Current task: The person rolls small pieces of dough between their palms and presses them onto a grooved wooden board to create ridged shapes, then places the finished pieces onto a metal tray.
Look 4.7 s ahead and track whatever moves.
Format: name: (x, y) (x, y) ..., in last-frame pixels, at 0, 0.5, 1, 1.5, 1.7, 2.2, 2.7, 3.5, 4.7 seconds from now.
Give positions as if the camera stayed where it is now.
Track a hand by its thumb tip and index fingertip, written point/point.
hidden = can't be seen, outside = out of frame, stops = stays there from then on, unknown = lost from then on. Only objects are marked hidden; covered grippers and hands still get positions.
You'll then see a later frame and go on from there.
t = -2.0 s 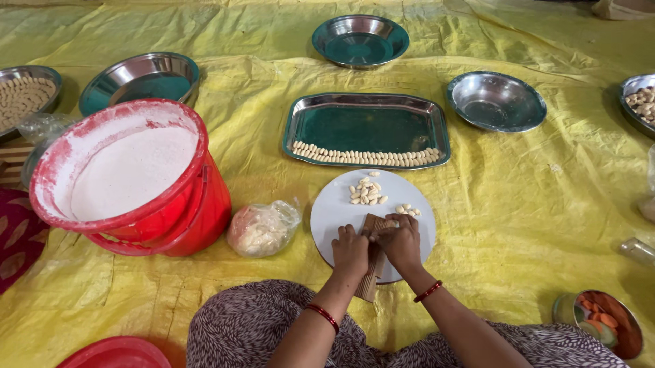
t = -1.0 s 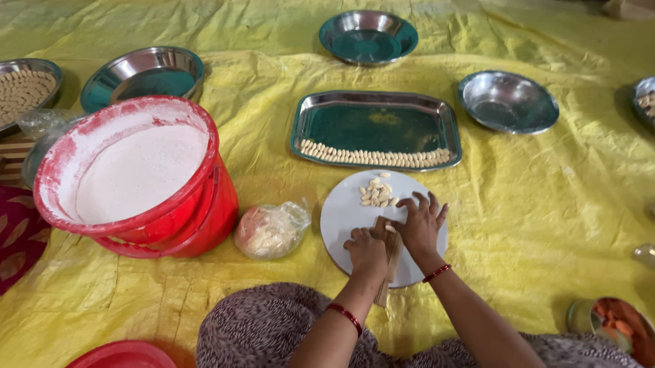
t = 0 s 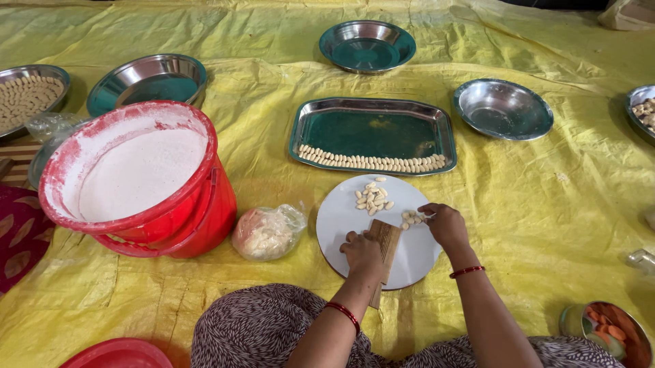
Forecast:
small dough piece: (423, 217) (418, 218) hidden hidden hidden hidden (368, 233) (380, 244) hidden
left hand: (378, 266)/(362, 234) (373, 262)/(365, 241) (344, 195)/(368, 190) (378, 205)/(399, 199) (358, 194)/(399, 185) (357, 190)/(394, 201) (332, 190)/(373, 181) (366, 253)/(364, 225) (369, 268)/(362, 225)
right hand: (427, 219)/(421, 208) (421, 222)/(426, 219) (384, 218)/(385, 205) (370, 242)/(368, 187) (357, 250)/(353, 198) (373, 239)/(352, 196) (373, 236)/(376, 226) (381, 247)/(386, 234) (398, 205)/(398, 198)

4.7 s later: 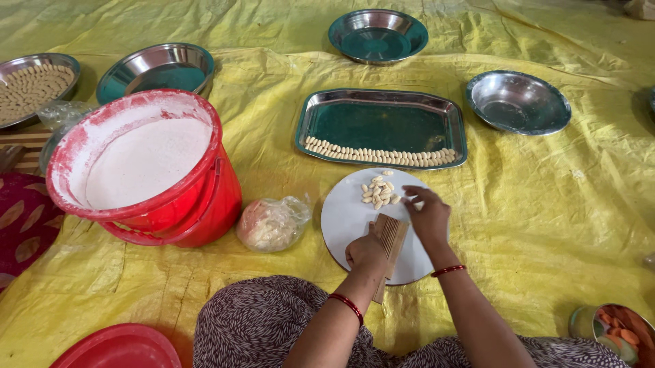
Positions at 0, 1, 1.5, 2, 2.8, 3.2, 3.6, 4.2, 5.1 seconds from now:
small dough piece: hidden (423, 213) hidden hidden hidden (381, 243) (376, 228) (388, 235) (391, 227)
left hand: (373, 262)/(368, 218) (372, 258)/(368, 216) (362, 196)/(374, 191) (380, 205)/(424, 201) (364, 199)/(413, 200) (357, 201)/(400, 198) (347, 183)/(384, 181) (371, 243)/(373, 243) (373, 248)/(374, 245)
right hand: (404, 199)/(404, 192) (427, 219)/(422, 206) (396, 223)/(401, 206) (355, 244)/(353, 183) (346, 255)/(346, 193) (423, 200)/(387, 170) (379, 229)/(381, 219) (389, 237)/(389, 232) (394, 224)/(401, 211)

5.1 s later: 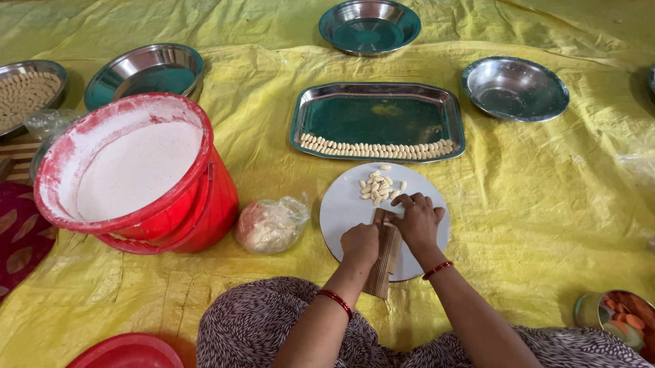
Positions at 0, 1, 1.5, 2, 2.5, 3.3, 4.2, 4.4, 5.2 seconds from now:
small dough piece: (388, 223) (400, 186) (400, 186) hidden hidden hidden hidden hidden hidden
small dough piece: hidden hidden (420, 213) hidden hidden hidden hidden (390, 218) (387, 218)
left hand: (371, 244)/(371, 241) (371, 231)/(370, 226) (368, 241)/(370, 241) (387, 187)/(409, 180) (368, 190)/(396, 171) (368, 196)/(415, 200) (352, 175)/(373, 179) (379, 233)/(365, 216) (372, 238)/(364, 211)
right hand: (391, 219)/(397, 206) (418, 192)/(419, 187) (420, 216)/(425, 212) (379, 206)/(377, 197) (367, 238)/(354, 179) (353, 253)/(337, 192) (379, 208)/(379, 200) (390, 218)/(396, 214) (384, 229)/(390, 214)

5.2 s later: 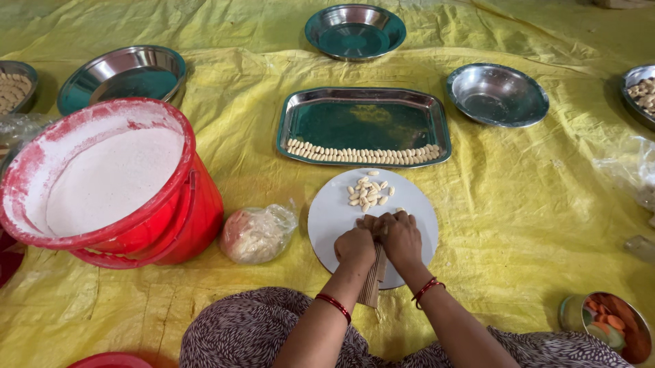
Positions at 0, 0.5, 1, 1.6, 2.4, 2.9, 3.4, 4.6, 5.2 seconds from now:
small dough piece: (380, 226) (378, 226) (393, 192) (393, 192) (393, 192) (393, 192) (393, 192) (393, 192) hidden
left hand: (364, 246)/(356, 218) (367, 252)/(355, 218) (364, 250)/(356, 217) (362, 247)/(356, 218) (359, 243)/(352, 226) (359, 244)/(352, 227) (359, 244)/(353, 227) (364, 234)/(359, 227) (390, 198)/(404, 198)
right hand: (377, 237)/(383, 222) (381, 219)/(386, 215) (403, 198)/(404, 190) (405, 220)/(403, 209) (414, 210)/(419, 212) (405, 217)/(407, 214) (411, 216)/(421, 217) (415, 208)/(413, 205) (410, 191)/(407, 169)

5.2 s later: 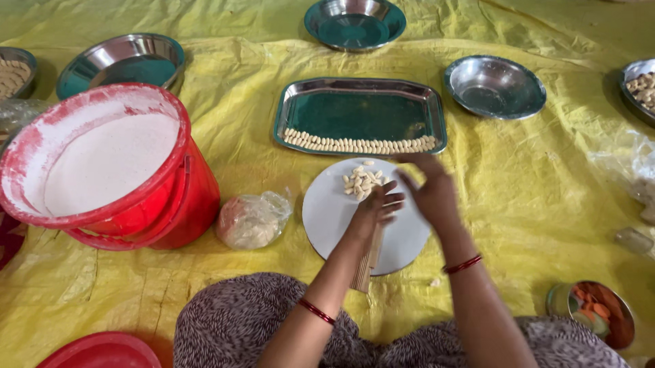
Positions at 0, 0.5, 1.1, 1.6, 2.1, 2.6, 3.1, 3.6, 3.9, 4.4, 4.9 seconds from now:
small dough piece: hidden hidden hidden hidden hidden hidden (369, 235) (373, 228) (375, 225) (367, 227) (373, 214)
left hand: (384, 187)/(398, 188) (363, 245)/(365, 223) (339, 205)/(362, 206) (354, 201)/(377, 186) (353, 215)/(387, 196) (350, 206)/(405, 201) (342, 188)/(395, 186) (363, 195)/(372, 200) (353, 246)/(354, 220) (358, 258)/(353, 214) (354, 247)/(353, 216)
right hand: (403, 179)/(400, 159) (428, 268)/(444, 263) (369, 241)/(376, 237) (345, 241)/(344, 190) (352, 245)/(351, 188) (345, 250)/(345, 188) (383, 208)/(366, 188) (383, 210)/(383, 202) (374, 225)/(378, 220) (368, 230)/(374, 210) (378, 206)/(382, 202)

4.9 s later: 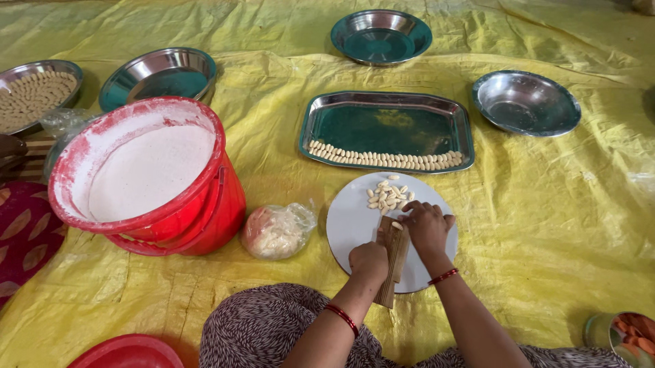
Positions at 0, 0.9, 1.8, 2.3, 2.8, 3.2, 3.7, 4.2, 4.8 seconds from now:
small dough piece: hidden (420, 221) hidden hidden (373, 251) (375, 249) (377, 246) (379, 243) hidden
left hand: (376, 257)/(376, 226) (376, 264)/(374, 225) (364, 194)/(404, 191) (369, 212)/(420, 202) (383, 230)/(381, 206) (364, 219)/(388, 193) (340, 204)/(386, 179) (386, 223)/(387, 202) (390, 211)/(424, 208)
right hand: (402, 217)/(406, 213) (423, 225)/(418, 214) (392, 227)/(394, 207) (368, 248)/(362, 194) (467, 188)/(449, 174) (341, 266)/(332, 211) (366, 244)/(363, 191) (547, 176)/(600, 162) (384, 220)/(394, 176)

